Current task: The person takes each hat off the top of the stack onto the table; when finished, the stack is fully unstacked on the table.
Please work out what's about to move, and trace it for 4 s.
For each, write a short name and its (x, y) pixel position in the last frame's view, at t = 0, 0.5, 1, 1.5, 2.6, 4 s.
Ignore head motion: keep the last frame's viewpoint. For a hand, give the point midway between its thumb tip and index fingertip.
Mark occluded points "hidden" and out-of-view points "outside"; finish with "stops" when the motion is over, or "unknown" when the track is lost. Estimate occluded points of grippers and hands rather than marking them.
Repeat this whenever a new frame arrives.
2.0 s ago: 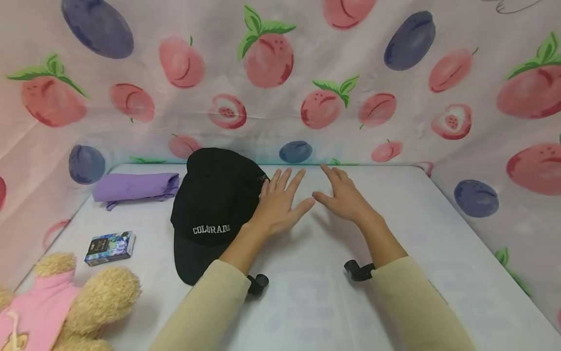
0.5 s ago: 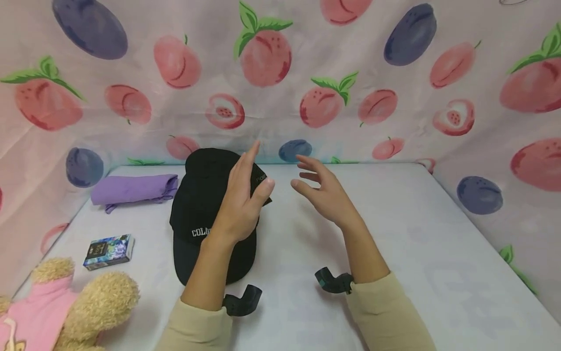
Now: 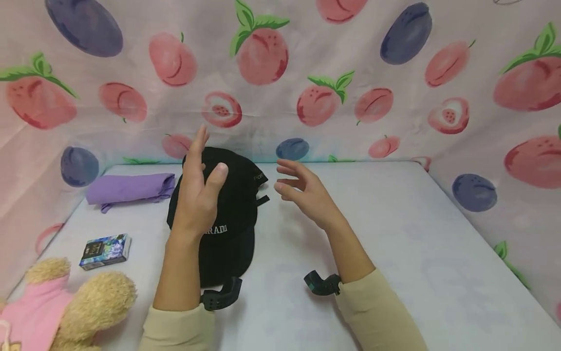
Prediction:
black cap with white COLORADO lettering: (221, 216) (221, 216) (221, 216) (212, 218) (215, 216) (232, 206)
left hand: (216, 144) (176, 150) (175, 171) (185, 184) (189, 183) (208, 167)
right hand: (277, 173) (259, 183) (249, 197) (247, 204) (246, 205) (269, 181)

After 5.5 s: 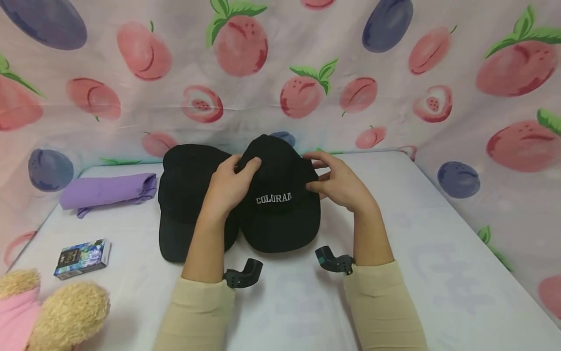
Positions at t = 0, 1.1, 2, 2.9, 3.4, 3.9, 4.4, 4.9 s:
black cap with white COLORADO lettering: (278, 193) (309, 197) (330, 193) (339, 191) stops
left hand: (257, 157) (287, 165) (308, 167) (322, 177) (325, 179) (321, 179) (315, 181) (310, 179)
right hand: (306, 171) (335, 176) (357, 171) (347, 165) (339, 170) (331, 169) (334, 169) (337, 166)

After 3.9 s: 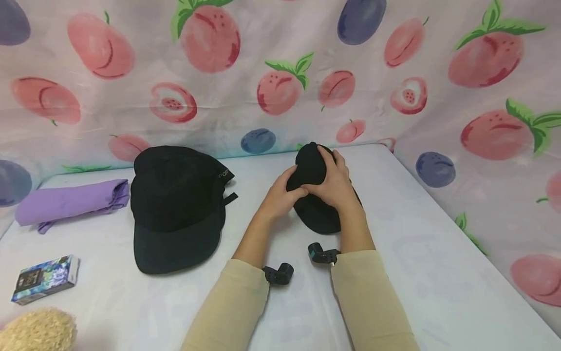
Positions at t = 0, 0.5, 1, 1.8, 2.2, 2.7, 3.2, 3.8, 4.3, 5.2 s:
black cap with white COLORADO lettering: (319, 189) (318, 189) (317, 187) (318, 184) (321, 184) (326, 183) (331, 182) (335, 181) (337, 179) (342, 178)
left hand: (302, 177) (296, 179) (291, 177) (288, 178) (288, 179) (285, 177) (278, 172) (262, 155) (240, 142) (170, 134)
right hand: (312, 166) (315, 165) (318, 163) (323, 159) (328, 160) (332, 159) (339, 158) (342, 157) (344, 157) (350, 156)

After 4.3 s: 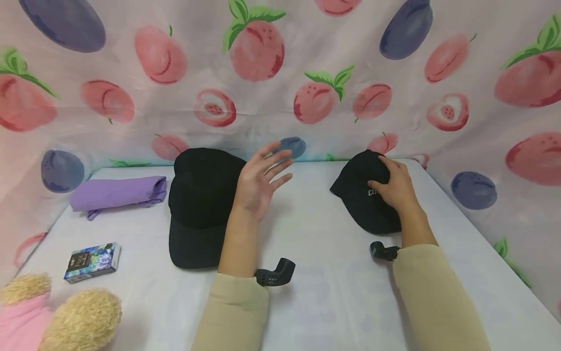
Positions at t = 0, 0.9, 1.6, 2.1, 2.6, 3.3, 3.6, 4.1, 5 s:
black cap with white COLORADO lettering: (366, 191) (371, 190) (378, 188) (385, 187) (391, 185) (395, 185) (397, 183) stops
left hand: (279, 149) (216, 138) (158, 145) (147, 159) (164, 162) (179, 173) (184, 176) stops
right hand: (376, 169) (382, 168) (390, 165) (399, 165) (406, 164) (414, 164) (416, 163) (418, 163) (406, 150)

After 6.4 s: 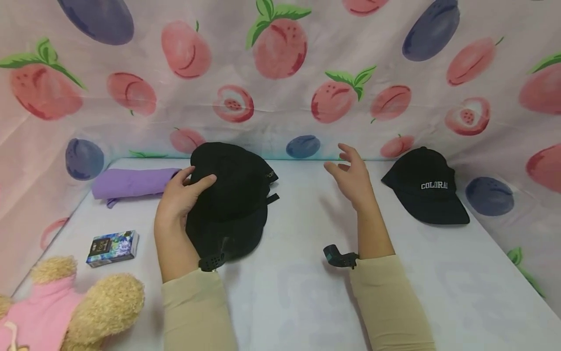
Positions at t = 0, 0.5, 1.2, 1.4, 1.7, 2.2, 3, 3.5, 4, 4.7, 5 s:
plain black cap: (228, 203) (228, 203) (229, 203) (230, 203) (230, 202) (231, 201) (241, 192) (249, 188) (254, 186) (260, 187) (263, 187)
right hand: (334, 153) (303, 160) (268, 171) (264, 175) (263, 177) (263, 174) (275, 162) (283, 158) (288, 154) (292, 156) (296, 157)

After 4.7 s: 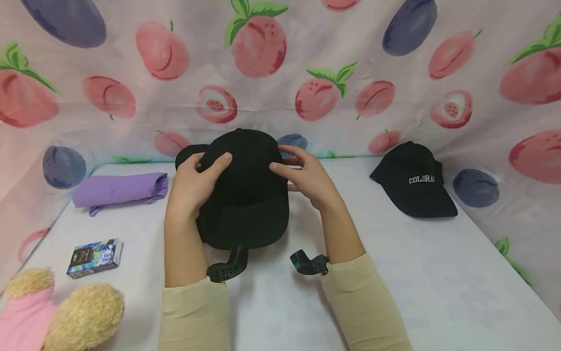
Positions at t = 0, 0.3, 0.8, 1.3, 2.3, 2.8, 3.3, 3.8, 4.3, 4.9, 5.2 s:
plain black cap: (244, 188) (247, 188) (259, 187) (273, 184) (292, 180) (305, 185) (316, 185) (323, 186) (332, 188) (343, 184) (351, 184)
left hand: (223, 155) (227, 154) (240, 154) (256, 153) (273, 151) (285, 155) (292, 157) (303, 160) (312, 162) (325, 166) (330, 168)
right hand: (276, 155) (280, 157) (291, 156) (304, 154) (320, 151) (331, 157) (339, 158) (346, 159) (353, 161) (366, 158) (370, 155)

